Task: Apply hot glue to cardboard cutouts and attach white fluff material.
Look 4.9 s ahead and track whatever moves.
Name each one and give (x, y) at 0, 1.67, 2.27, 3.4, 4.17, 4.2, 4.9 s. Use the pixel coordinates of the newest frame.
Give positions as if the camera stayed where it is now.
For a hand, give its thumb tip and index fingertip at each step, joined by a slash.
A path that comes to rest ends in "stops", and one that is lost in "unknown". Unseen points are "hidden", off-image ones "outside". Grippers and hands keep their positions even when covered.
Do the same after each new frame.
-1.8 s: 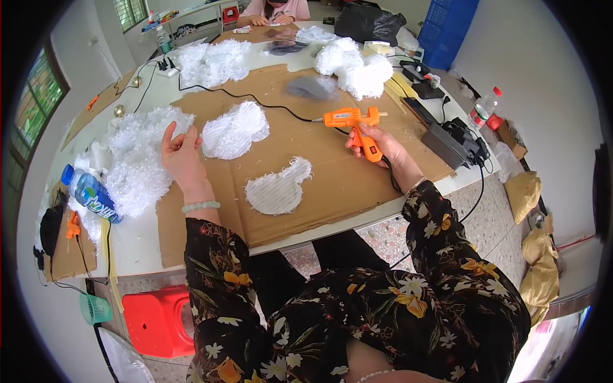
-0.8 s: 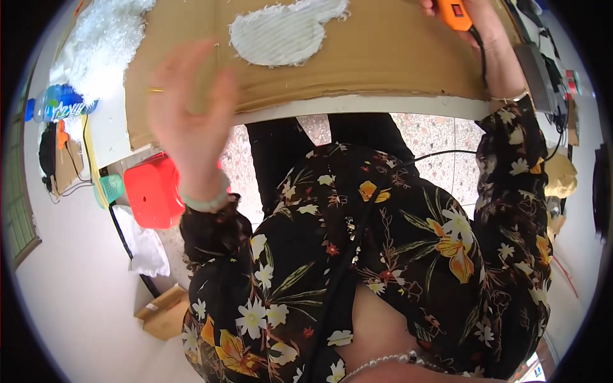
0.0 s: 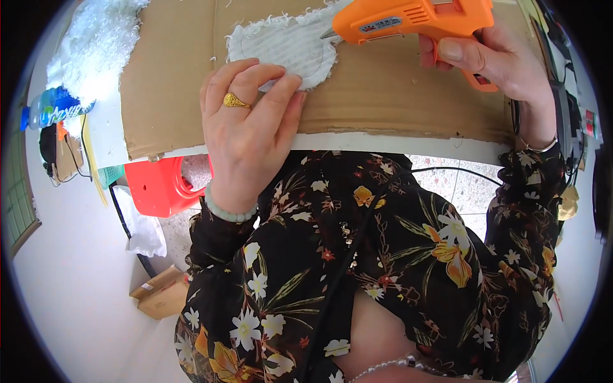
orange hot glue gun: (426, 19) (420, 32) (408, 39) (398, 19) outside (454, 1) (436, 6)
white fluffy cutout piece: (290, 46) (288, 44) (289, 41) (287, 53) (285, 29) (284, 29) (274, 22)
left hand: (291, 94)/(294, 80) (291, 92)/(293, 80) (267, 93)/(282, 67) (252, 93)/(245, 54) (278, 68)/(276, 65) (276, 66)/(273, 64) (265, 45)/(261, 38)
right hand: (431, 47)/(404, 19) (443, 67)/(424, 32) (416, 77)/(387, 37) (419, 58)/(402, 35) outside/(421, 5) outside/(420, 5) outside

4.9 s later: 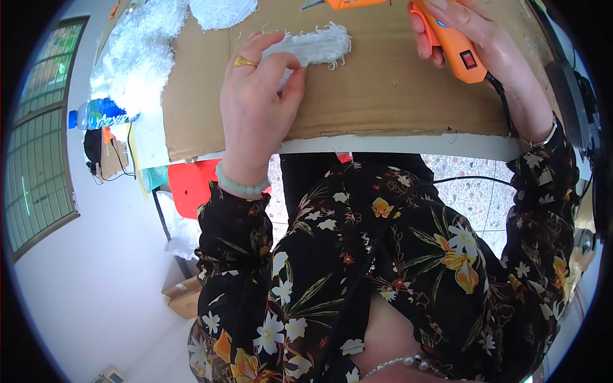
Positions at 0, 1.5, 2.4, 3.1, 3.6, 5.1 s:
orange hot glue gun: (436, 17) (420, 1) (424, 4) outside outside (339, 12)
white fluffy cutout piece: (299, 49) (294, 57) (304, 55) (297, 54) (297, 61) (313, 55)
left hand: (295, 70)/(289, 65) (242, 55)/(224, 34) (275, 71)/(266, 54) (232, 20)/(236, 5) (273, 59)/(273, 35) (258, 50)/(257, 48)
right hand: outside/(403, 5) (442, 10)/(428, 30) (446, 14)/(435, 39) (438, 5)/(418, 29) (438, 6)/(419, 31) (346, 42)/(359, 43)

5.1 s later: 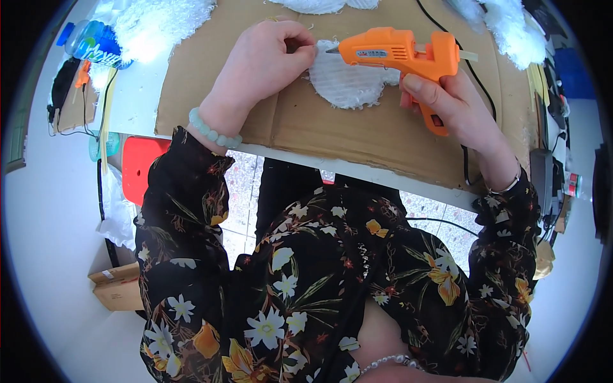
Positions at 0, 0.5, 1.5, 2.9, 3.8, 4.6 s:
orange hot glue gun: (404, 56) (402, 54) (401, 57) (409, 77) (411, 85) (436, 77)
left hand: (307, 49)/(304, 46) (311, 49)/(308, 45) (312, 49)/(309, 47) (308, 48)/(302, 46) (306, 49)/(302, 47) (285, 54)/(289, 42)
right hand: (402, 83)/(402, 85) (399, 80)/(401, 86) (400, 84)/(405, 92) (407, 106)/(409, 105) (409, 115)/(408, 107) (436, 100)/(428, 109)

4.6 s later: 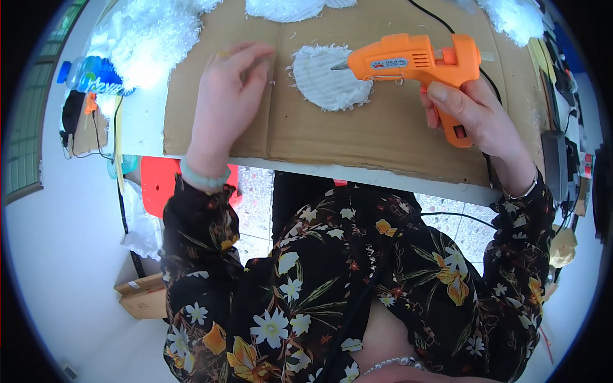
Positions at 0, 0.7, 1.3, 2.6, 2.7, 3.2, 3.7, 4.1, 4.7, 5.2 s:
orange hot glue gun: (423, 63) (440, 35) (439, 40) (434, 52) (434, 54) (435, 58) (410, 79) (399, 77) (397, 81) (406, 84)
white fluffy cutout piece: (337, 76) (350, 74) stops
left hand: (267, 62)/(270, 50) (306, 87)/(312, 59) (325, 87)/(315, 39) (321, 129)/(294, 71) (334, 128)/(309, 72) (307, 136)/(289, 104) (310, 114)/(305, 105) (310, 110)/(308, 101) (315, 91)/(315, 86) (317, 90)/(318, 85)
right hand: (424, 88)/(421, 98) (450, 43)/(430, 67) (444, 42)/(423, 65) (435, 39)/(414, 50) (436, 39)/(415, 49) (435, 42)/(416, 56) (417, 103)/(405, 91) (405, 98)/(398, 90) (401, 106)/(401, 101) (413, 109)/(402, 77)

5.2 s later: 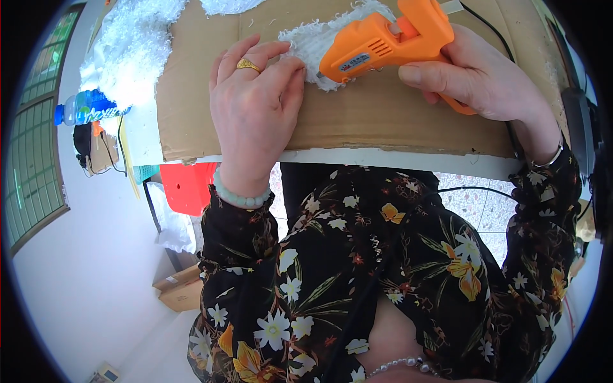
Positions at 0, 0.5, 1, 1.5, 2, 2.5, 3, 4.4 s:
orange hot glue gun: (393, 44) (396, 44) (399, 49) (410, 50) (406, 51) (399, 48) (392, 49) (428, 16)
left hand: (295, 70)/(294, 65) (299, 86)/(299, 65) (304, 85)/(297, 67) (299, 85)/(298, 65) (301, 90)/(300, 69) (303, 88)/(297, 70) (303, 87)/(297, 70) (323, 90)/(293, 69)
right hand: (405, 71)/(390, 38) (435, 114)/(404, 75) (407, 85)/(390, 60) (419, 94)/(404, 61) (416, 93)/(398, 61) (408, 86)/(392, 59) (402, 92)/(390, 69) (429, 49)/(426, 43)

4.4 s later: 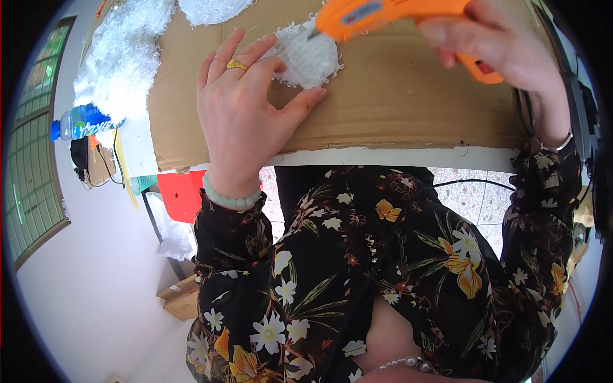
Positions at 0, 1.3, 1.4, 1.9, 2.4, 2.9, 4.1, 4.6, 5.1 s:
orange hot glue gun: (407, 8) (453, 8) (452, 8) (458, 18) (457, 22) (460, 22) (456, 16) stops
left hand: (309, 90)/(277, 72) (328, 123)/(303, 87) (329, 123)/(306, 86) (293, 118)/(274, 72) (339, 125)/(317, 75) (332, 112)/(328, 73) (273, 72)/(261, 34) (298, 80)/(290, 24) (292, 78)/(274, 21)
right hand: (409, 40)/(408, 35) outside outside outside outside outside outside/(414, 0) outside outside

